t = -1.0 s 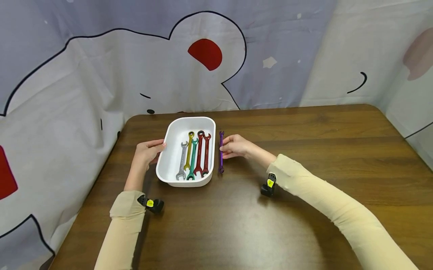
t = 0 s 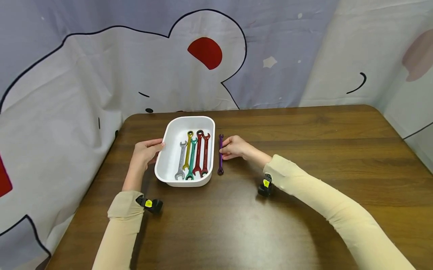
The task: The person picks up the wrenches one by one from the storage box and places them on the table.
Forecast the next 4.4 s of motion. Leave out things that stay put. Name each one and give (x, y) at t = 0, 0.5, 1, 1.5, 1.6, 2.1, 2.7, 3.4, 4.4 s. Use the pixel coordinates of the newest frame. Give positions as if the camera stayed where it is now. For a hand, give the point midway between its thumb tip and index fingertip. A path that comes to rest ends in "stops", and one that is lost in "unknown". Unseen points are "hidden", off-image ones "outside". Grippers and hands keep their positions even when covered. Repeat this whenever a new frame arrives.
right hand: (219, 149) (220, 149) (220, 150) (221, 150) (221, 150) (220, 149) (221, 149) (219, 146) (210, 141)

